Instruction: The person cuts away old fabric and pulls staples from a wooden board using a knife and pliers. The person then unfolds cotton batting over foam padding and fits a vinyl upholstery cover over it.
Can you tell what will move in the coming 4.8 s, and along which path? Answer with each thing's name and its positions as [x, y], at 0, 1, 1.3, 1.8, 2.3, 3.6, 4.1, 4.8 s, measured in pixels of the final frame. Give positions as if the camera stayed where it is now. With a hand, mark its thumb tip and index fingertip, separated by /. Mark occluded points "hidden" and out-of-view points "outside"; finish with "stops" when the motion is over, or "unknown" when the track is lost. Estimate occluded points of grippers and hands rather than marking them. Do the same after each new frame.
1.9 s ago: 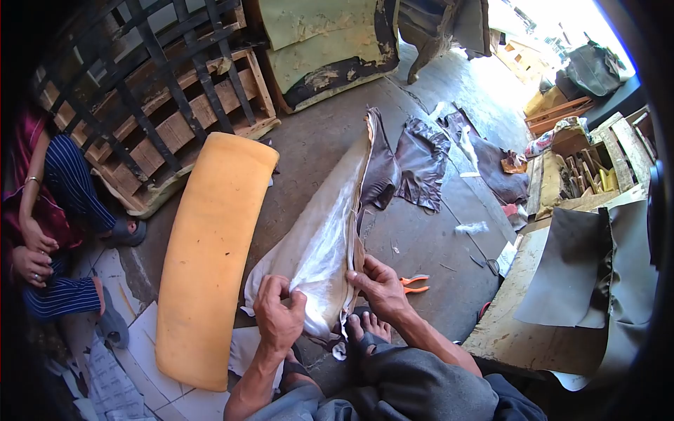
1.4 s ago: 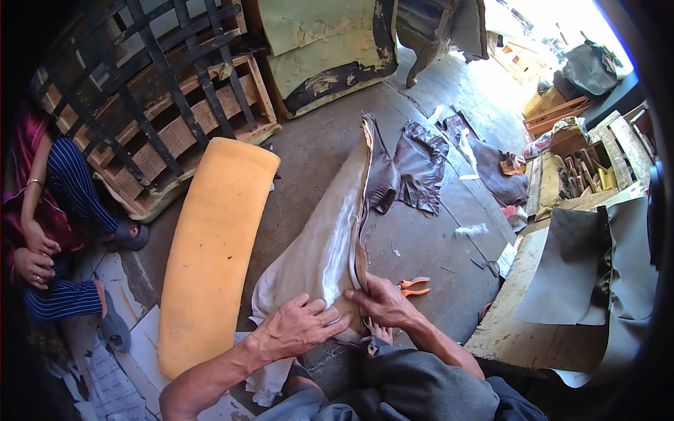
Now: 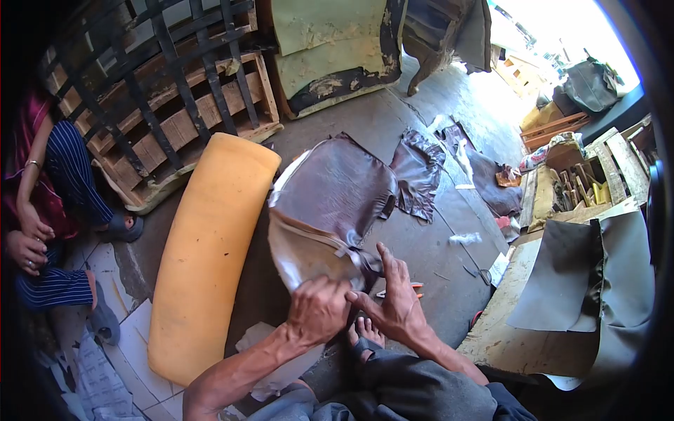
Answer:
old dark brown upholstery cover with pale lining: [329, 210] [340, 222] [332, 219] [352, 234] [345, 224] [360, 239] [345, 222] [419, 249]
white cotton batting sheet: [300, 263] [324, 293] [302, 285] [342, 304] [335, 292] [360, 314] [347, 297] [202, 264]
left hand: [347, 296]/[343, 291] [346, 298]/[344, 281] [367, 302]/[353, 277] [366, 364]/[358, 351] [387, 319]/[384, 307] [339, 355]/[343, 347] [381, 322]/[393, 305] [144, 286]/[145, 285]
right hand: [357, 287]/[386, 241] [375, 270]/[364, 272] [366, 273]/[358, 263] [422, 245]/[412, 245] [399, 297]/[413, 283] [455, 255]/[446, 256] [428, 262]/[412, 264] [535, 233]/[524, 229]

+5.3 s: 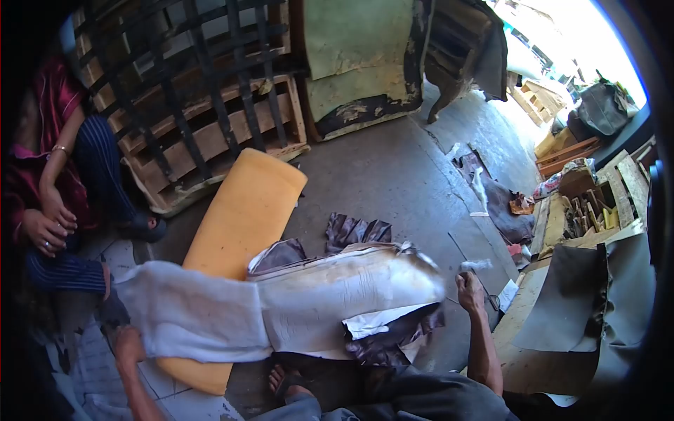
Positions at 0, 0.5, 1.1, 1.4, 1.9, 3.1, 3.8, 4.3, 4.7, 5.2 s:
old dark brown upholstery cover with pale lining: [348, 295] [330, 304] [387, 296] [377, 297] [378, 304] [369, 288] [419, 231] [483, 211] [565, 169] [498, 195]
white cotton batting sheet: [192, 313] [201, 316] [238, 299] [224, 303] [220, 309] [206, 301] [201, 308] [211, 310] [201, 300] [232, 313]
left hand: [136, 337]/[137, 333] [227, 272]/[220, 277] [153, 245]/[153, 259] [266, 252]/[260, 233] [311, 277]/[300, 282] [312, 303]/[303, 286] [211, 293]/[210, 302] [272, 297]/[263, 292] [336, 291]/[339, 284] [193, 296]/[180, 282]
right hand: [458, 274]/[461, 273] [308, 274]/[323, 267] [473, 238]/[486, 242] [374, 236]/[370, 208] [325, 264]/[336, 261] [369, 201]/[384, 212] [425, 199]/[433, 195] [565, 150]/[563, 151] [556, 196]/[559, 182] [372, 301]/[335, 263]

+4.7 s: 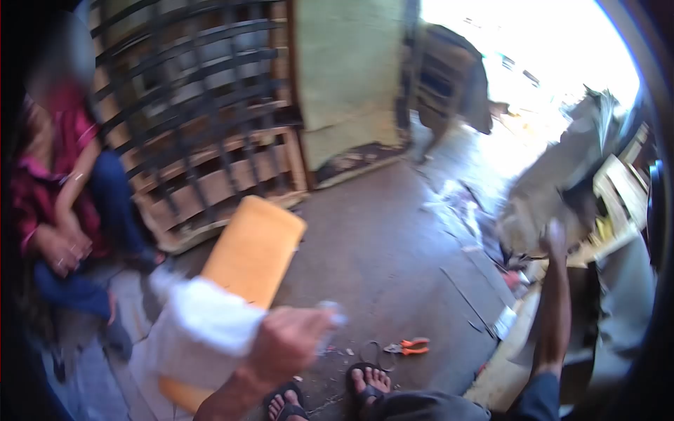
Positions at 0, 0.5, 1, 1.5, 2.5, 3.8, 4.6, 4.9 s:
old dark brown upholstery cover with pale lining: [548, 195] [492, 227] stops
white cotton batting sheet: [211, 326] [236, 343] [225, 336] [216, 296] [185, 201] [193, 245] [212, 312] [226, 298]
left hand: [325, 323]/[327, 317] [200, 326]/[189, 313] [109, 361]/[95, 351] [224, 420]/[210, 413] [81, 201]/[96, 180] [98, 215]/[107, 197] [129, 371]/[115, 357] [174, 396]/[169, 398]
right hand: [541, 222]/[542, 208] [360, 333]/[329, 301] [320, 298]/[316, 286] [266, 213]/[277, 183] [239, 346]/[224, 336] [238, 293]/[229, 283] [303, 286]/[301, 279] [285, 222]/[298, 208]

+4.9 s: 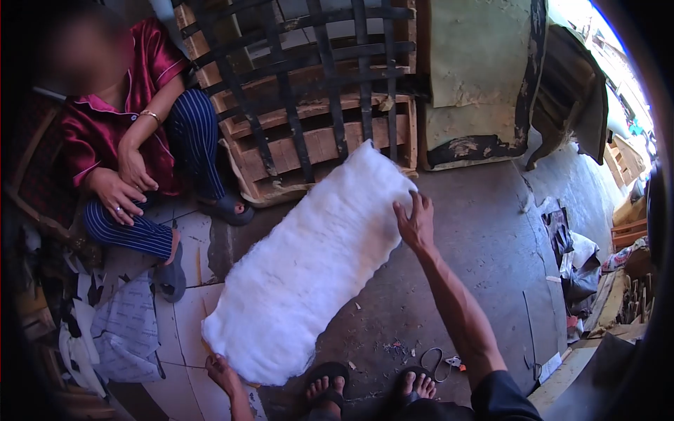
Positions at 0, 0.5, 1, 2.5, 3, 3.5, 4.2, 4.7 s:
white cotton batting sheet: [307, 268] [325, 291] [372, 324] [453, 317] [459, 318] [441, 309] [311, 348] [315, 354]
orange foam pad: hidden hidden hidden [528, 300] [529, 305] [515, 326] [484, 363] [484, 363]
left hand: [215, 353]/[208, 352] [218, 338]/[210, 337] [227, 312]/[226, 315] [496, 243]/[487, 243] [495, 242]/[484, 244] [456, 265]/[452, 247] [245, 335]/[241, 335] [332, 377]/[317, 339]
right hand: [396, 203]/[412, 189] [422, 228]/[436, 226] [502, 295]/[506, 297] [502, 324]/[494, 326] [502, 341]/[499, 337] [511, 331]/[514, 321] [360, 356]/[360, 330] [321, 392]/[306, 358]

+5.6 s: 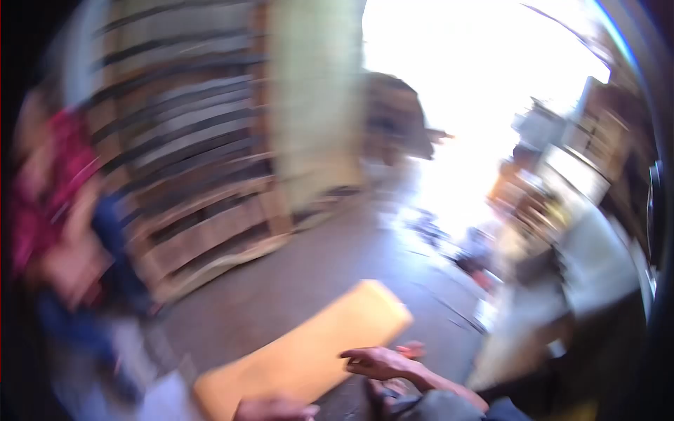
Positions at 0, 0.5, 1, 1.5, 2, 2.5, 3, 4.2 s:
gray-brown vinyl upholstery cover: [590, 263] [590, 263] [612, 258] [629, 254] [460, 131] [285, 387] [285, 389] [334, 357]

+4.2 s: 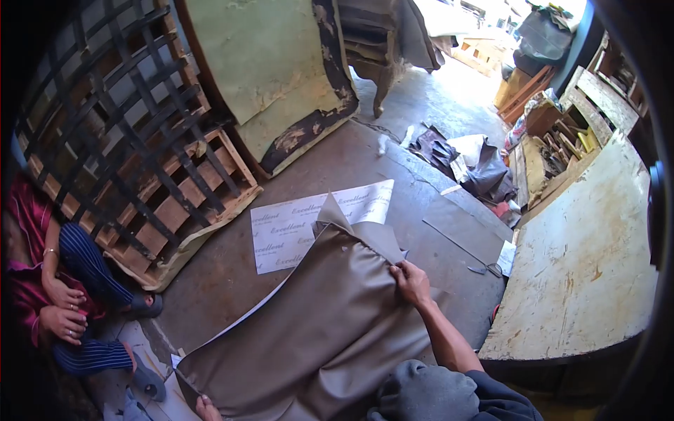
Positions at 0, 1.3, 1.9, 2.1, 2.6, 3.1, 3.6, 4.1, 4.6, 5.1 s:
gray-brown vinyl upholstery cover: [316, 332] [378, 291] [372, 298] [375, 291] [379, 293] [377, 295] [334, 302] [288, 341] [244, 389] [234, 393]
left hand: [206, 396]/[201, 394] [346, 249]/[337, 247] [356, 226]/[352, 225] [360, 217]/[356, 218] [357, 223]/[355, 224] [358, 223]/[353, 221] [233, 263]/[230, 256] [221, 393]/[217, 397] [234, 420]/outside outside/[238, 418]
right hand: [393, 264]/[397, 263] [420, 321]/[412, 320] [422, 286]/[413, 290] [423, 282]/[415, 288] [431, 300]/[426, 293] [433, 305]/[430, 301] [433, 284]/[432, 278] [364, 228]/[366, 218] [198, 382]/[187, 391] [186, 362]/[185, 341]

